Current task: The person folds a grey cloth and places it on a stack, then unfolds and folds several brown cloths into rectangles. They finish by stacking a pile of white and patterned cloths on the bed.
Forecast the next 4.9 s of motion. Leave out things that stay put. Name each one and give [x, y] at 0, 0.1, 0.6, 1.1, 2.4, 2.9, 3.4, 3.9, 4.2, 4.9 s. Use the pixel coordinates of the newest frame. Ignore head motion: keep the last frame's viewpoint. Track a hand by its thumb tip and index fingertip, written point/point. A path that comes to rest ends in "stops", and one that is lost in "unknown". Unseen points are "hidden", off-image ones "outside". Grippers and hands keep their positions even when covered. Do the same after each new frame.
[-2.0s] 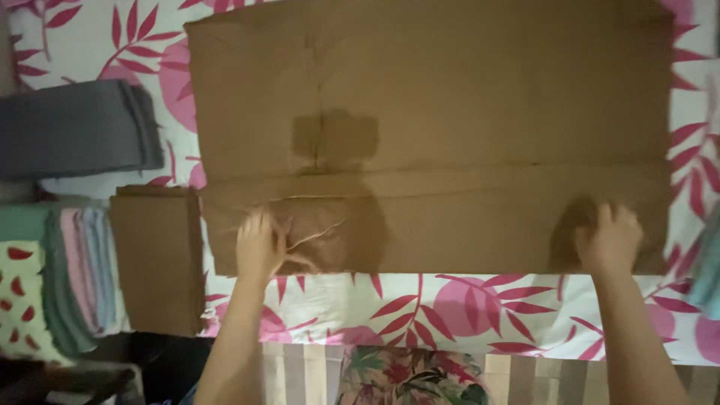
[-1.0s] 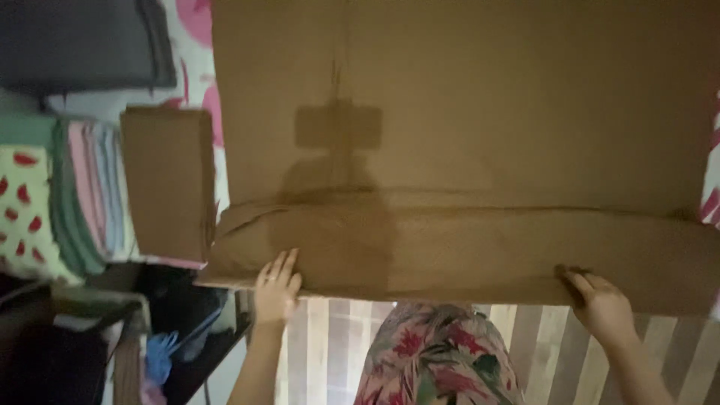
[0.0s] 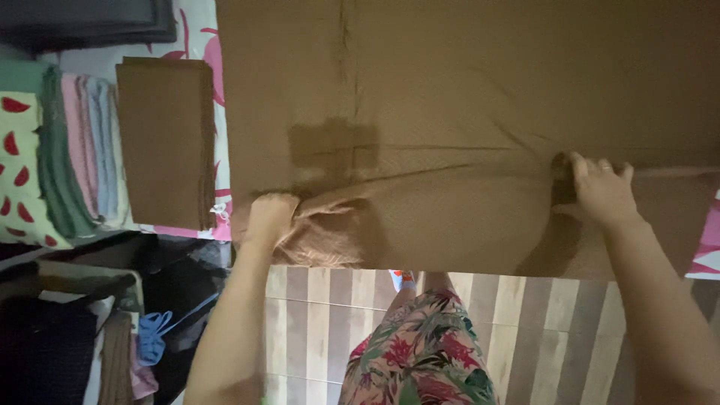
large brown cloth: [472, 113] [474, 115] [468, 105] [500, 8] outside outside outside outside outside outside
left hand: [293, 210]/[293, 207] [289, 224]/[286, 218] [244, 264]/[251, 244] [184, 158]/[183, 126] outside outside outside outside outside [279, 108]/[279, 119]
right hand: [564, 205]/[573, 159] [589, 198]/[577, 176] [697, 259]/[689, 250] outside outside unknown

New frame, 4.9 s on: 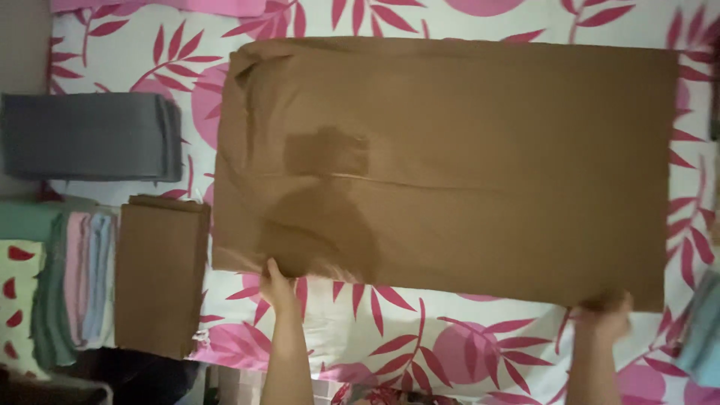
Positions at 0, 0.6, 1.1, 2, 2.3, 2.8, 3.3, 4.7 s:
large brown cloth: [444, 171] [444, 269] [449, 254] [447, 257] [442, 260] [448, 261] [453, 255] [450, 275]
left hand: [270, 260]/[270, 260] [251, 368]/[248, 375] [237, 297]/[247, 288] [295, 279]/[271, 255] [223, 288]/[213, 294] [228, 295]/[209, 300] [292, 319]/[277, 320] [370, 242]/[363, 235]
right hand: [626, 292]/[614, 284] [624, 384]/[634, 392] [670, 324]/[663, 308] [559, 301]/[573, 276] [579, 312]/[612, 299] [565, 316]/[598, 302] [577, 336]/[581, 332] [562, 251]/[574, 243]

